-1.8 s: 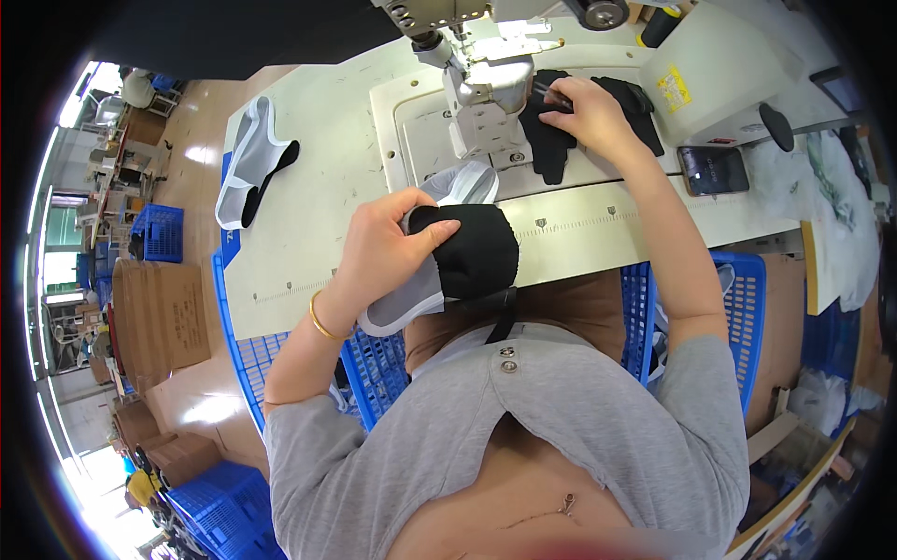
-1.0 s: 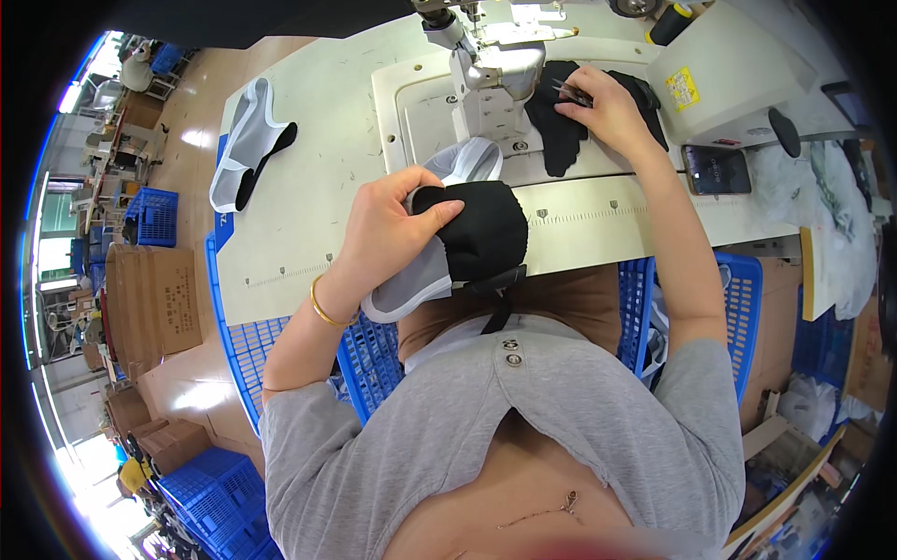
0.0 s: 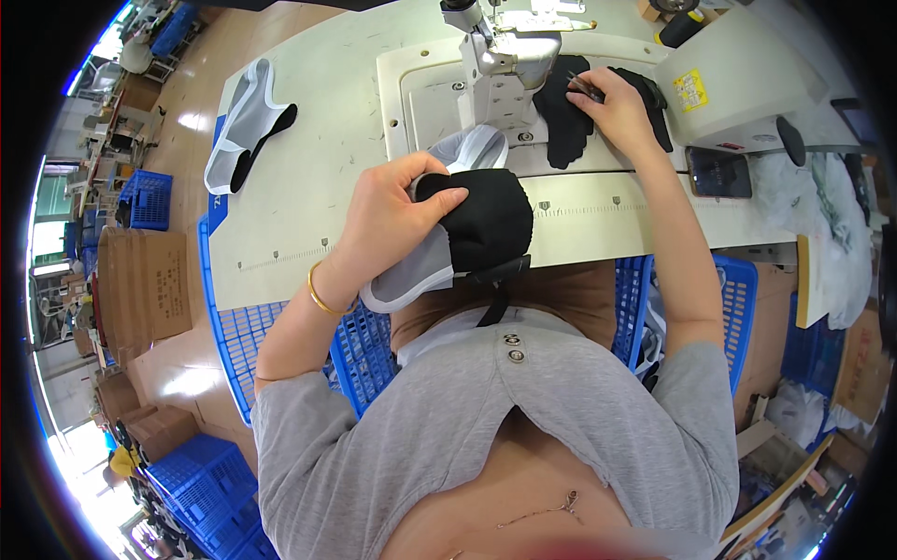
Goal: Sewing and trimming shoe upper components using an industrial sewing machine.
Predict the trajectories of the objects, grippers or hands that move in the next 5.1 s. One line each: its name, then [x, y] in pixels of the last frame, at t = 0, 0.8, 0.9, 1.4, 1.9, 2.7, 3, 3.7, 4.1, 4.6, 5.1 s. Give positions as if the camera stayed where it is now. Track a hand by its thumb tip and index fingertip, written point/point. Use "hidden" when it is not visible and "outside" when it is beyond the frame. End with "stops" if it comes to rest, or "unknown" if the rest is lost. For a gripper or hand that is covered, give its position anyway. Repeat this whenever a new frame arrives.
gray and black shoe upper: [442, 235] [435, 245] [438, 251] [440, 258] [446, 256] [438, 253] [435, 253] [426, 242] [381, 153] [387, 93] [387, 83]
black fabric piece: [565, 112] [489, 257] [484, 243] [492, 249] [493, 246] [490, 247] [485, 245] [478, 239] [441, 166] [445, 116] [446, 109]
thread snips: [586, 88] [560, 222] [523, 196] [525, 190] [525, 188] [556, 192] [556, 190] [553, 205] [520, 149] [548, 113] [551, 110]
left hand: [459, 194]/[446, 186] [454, 189]/[445, 181] [456, 190]/[451, 180] [439, 190]/[457, 199] [456, 202]/[459, 200] [449, 214]/[450, 205] [442, 216]/[446, 206] [438, 198]/[443, 190] [440, 87]/[434, 83] [439, 31]/[457, 29] outside
right hand: [575, 93]/[582, 84] [520, 228]/[517, 219] [491, 220]/[494, 216] [491, 206]/[502, 196] [490, 203]/[504, 194] [517, 204]/[518, 199] [515, 207]/[521, 207] [517, 201]/[526, 193] [485, 151]/[494, 148] [499, 106]/[502, 106] [502, 98]/[502, 112]

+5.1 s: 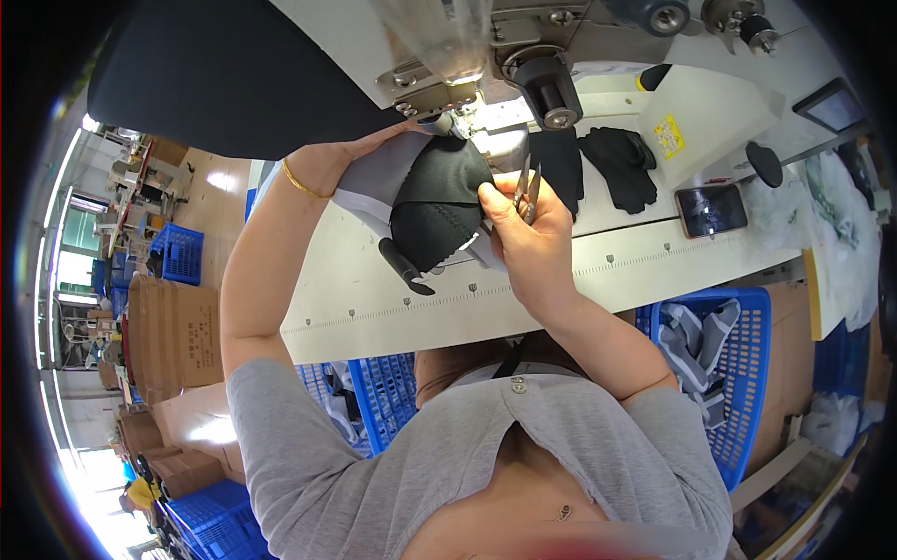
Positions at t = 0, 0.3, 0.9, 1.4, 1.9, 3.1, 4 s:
gray and black shoe upper: [390, 182] [387, 175] [391, 162] [458, 256] [448, 262] [459, 275] [452, 288]
black fabric piece: [439, 203] [437, 199] [421, 194] [444, 229] [461, 267] [460, 289] [455, 303]
thread snips: [527, 193] [526, 190] [518, 188] [516, 211] [546, 250] [541, 278] [546, 280]
left hand: [407, 96]/[414, 71] [416, 96]/[418, 64] [400, 95]/[399, 70] [431, 191]/[419, 182] [467, 239]/[454, 234] [460, 267]/[448, 254] [471, 267]/[464, 252]
right hand: [484, 190]/[486, 201] [485, 187]/[487, 198] [478, 191]/[480, 196] [484, 214]/[489, 217] [509, 253]/[515, 250] [514, 278]/[519, 269] [517, 279]/[523, 271]

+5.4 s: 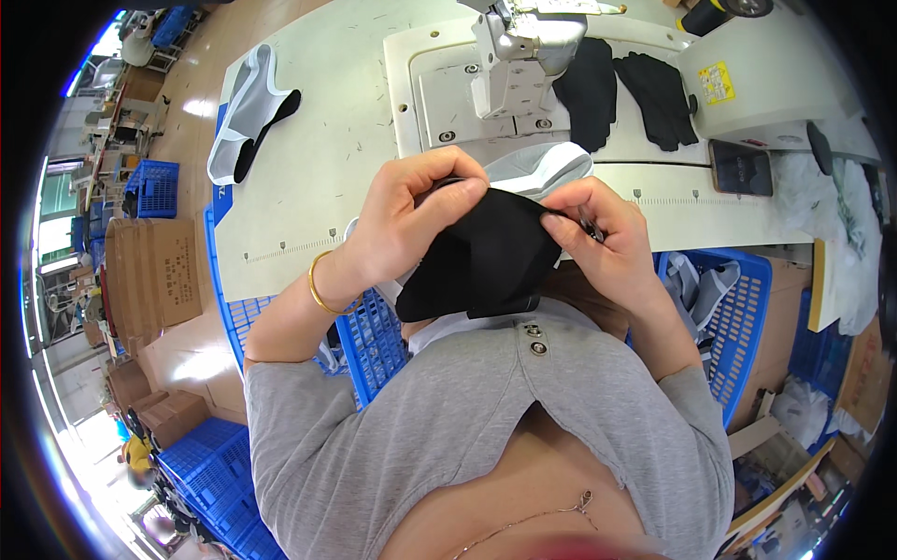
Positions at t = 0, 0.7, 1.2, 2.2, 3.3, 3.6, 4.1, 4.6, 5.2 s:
gray and black shoe upper: [484, 224] [470, 212] [408, 128] [421, 111] [422, 103] [428, 102] [476, 116] [481, 135] [485, 136]
black fabric piece: [479, 252] [463, 239] [408, 110] [419, 88] [415, 76] [426, 75] [445, 35] [404, 32] [418, 32]
thread snips: [586, 227] [580, 218] [558, 115] [572, 99] [569, 99] [562, 99] [561, 106] [550, 111] [558, 119]
left hand: [470, 191]/[483, 196] [470, 187]/[468, 180] [461, 31]/[472, 31] [454, 17]/[464, 12] outside [411, 5]/outside [466, 112]/[471, 60] [481, 107]/[509, 58] [485, 124]/[515, 81]
right hand: [547, 220]/[547, 209] [534, 209]/[528, 193] [504, 111]/[490, 102] [521, 87]/[504, 81] [518, 88]/[502, 79] [513, 87]/[496, 75] [518, 89]/[493, 82] [506, 106]/[491, 103] [514, 110]/[497, 106]

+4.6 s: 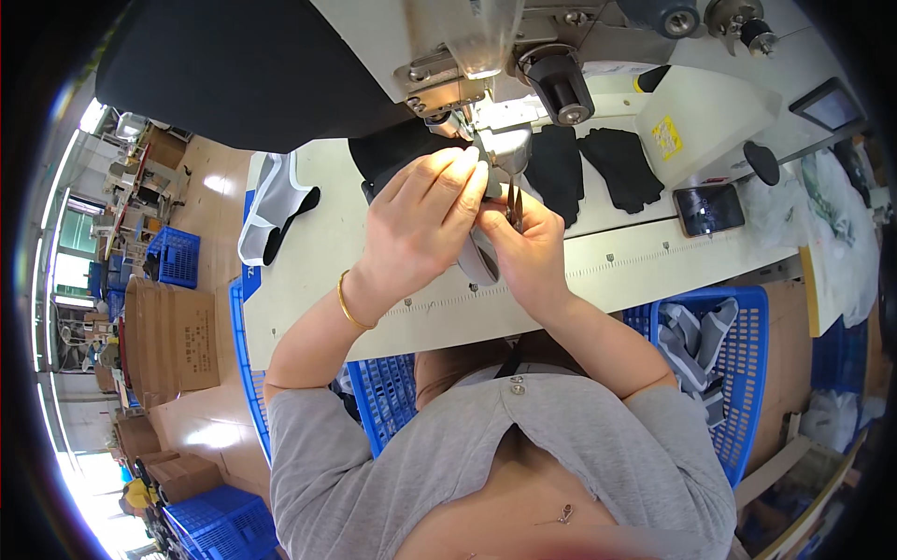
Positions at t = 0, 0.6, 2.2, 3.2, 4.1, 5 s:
gray and black shoe upper: [462, 231] [465, 232] [454, 231] [449, 231] [379, 257] [416, 322]
black fabric piece: [399, 154] [409, 155] [401, 134] hidden [372, 244] [449, 279]
thread snips: [514, 204] [520, 211] [502, 185] [495, 181] [455, 236] [469, 238]
left hand: [461, 209]/[475, 169] [465, 222]/[481, 188] [446, 196]/[460, 153] [440, 176]/[454, 143] [354, 207]/[353, 197] [422, 259]/[425, 259]
right hand: [480, 206]/[470, 204] [486, 208]/[473, 206] [466, 181]/[447, 171] [460, 186]/[444, 157] [430, 238]/[419, 224] [446, 256]/[454, 242]

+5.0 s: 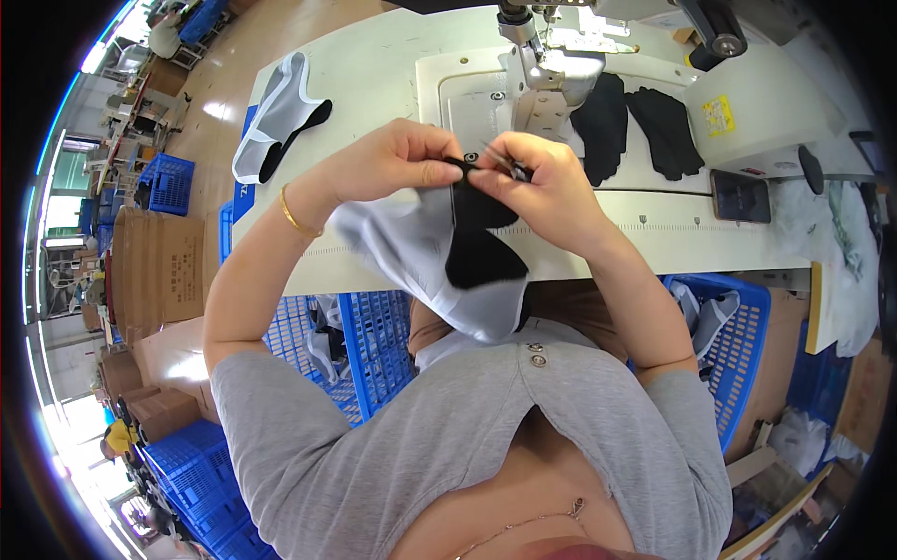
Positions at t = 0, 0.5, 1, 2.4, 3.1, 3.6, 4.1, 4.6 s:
gray and black shoe upper: [435, 252] [447, 235] [458, 236] [474, 266] [477, 256] [471, 238] [477, 177] [477, 169]
black fabric piece: [479, 207] [462, 154] [460, 160] [474, 235] [478, 223] [487, 187] [495, 114] [499, 107]
thread snips: [510, 165] [510, 192] [537, 204] [536, 226] [539, 223] [572, 204] [598, 128] [608, 122]
left hand: [452, 181]/[454, 182] [433, 155]/[439, 159] [457, 185]/[460, 182] [468, 215]/[468, 204] [473, 201]/[470, 192] [494, 142]/[490, 142] [509, 56]/[516, 49] [504, 56]/[503, 48]
right hand: [480, 181]/[491, 168] [470, 200]/[485, 196] [498, 202]/[518, 199] [512, 229]/[509, 212] [518, 230]/[518, 208] [531, 201]/[541, 193] [557, 120]/[554, 132] [563, 110]/[557, 121]

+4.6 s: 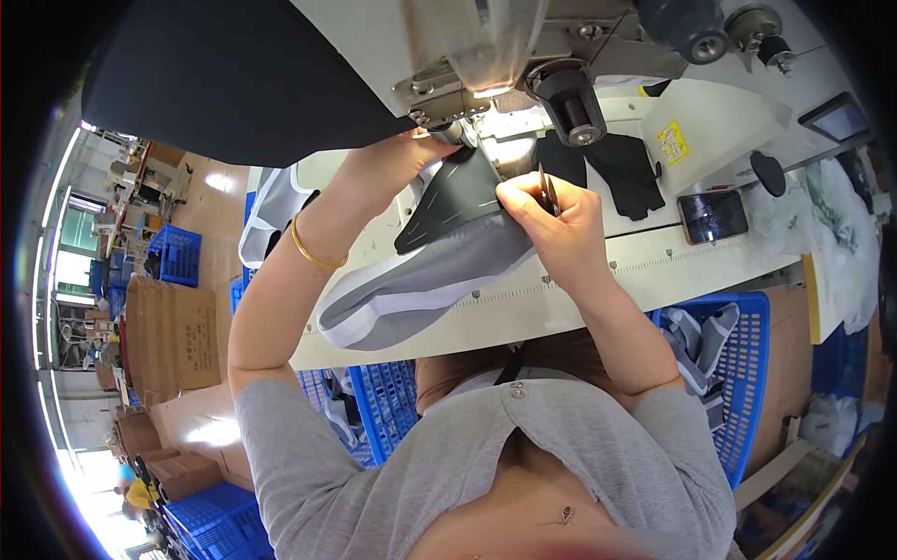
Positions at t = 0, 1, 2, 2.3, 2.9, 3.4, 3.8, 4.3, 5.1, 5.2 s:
gray and black shoe upper: [442, 255] [455, 250] [460, 240] [462, 233] [460, 236] [461, 226] [448, 223] [452, 222] [356, 231] [390, 282]
black fabric piece: [453, 196] [462, 157] [457, 153] [450, 149] [451, 154] [440, 148] [432, 154] [429, 153] [440, 233] [424, 218]
thread snips: [548, 192] [534, 201] [544, 192] [537, 185] [541, 207] [538, 186] [547, 180] [547, 175] [497, 278] [484, 285]
left hand: [451, 145]/[452, 135] [472, 221]/[483, 180] [466, 208]/[475, 175] [460, 199]/[470, 165] [468, 206]/[477, 170] [458, 184]/[474, 164] [458, 191]/[473, 168] [460, 198]/[466, 167] [362, 262]/[359, 242] [371, 279]/[377, 266]
right hand: [504, 191]/[503, 201] [494, 201]/[493, 203] [497, 197]/[491, 195] [495, 189]/[492, 190] [501, 210]/[502, 206] [499, 192]/[496, 187] [503, 182]/[501, 176] [507, 181]/[505, 177] [467, 329]/[436, 242] [470, 314]/[447, 270]

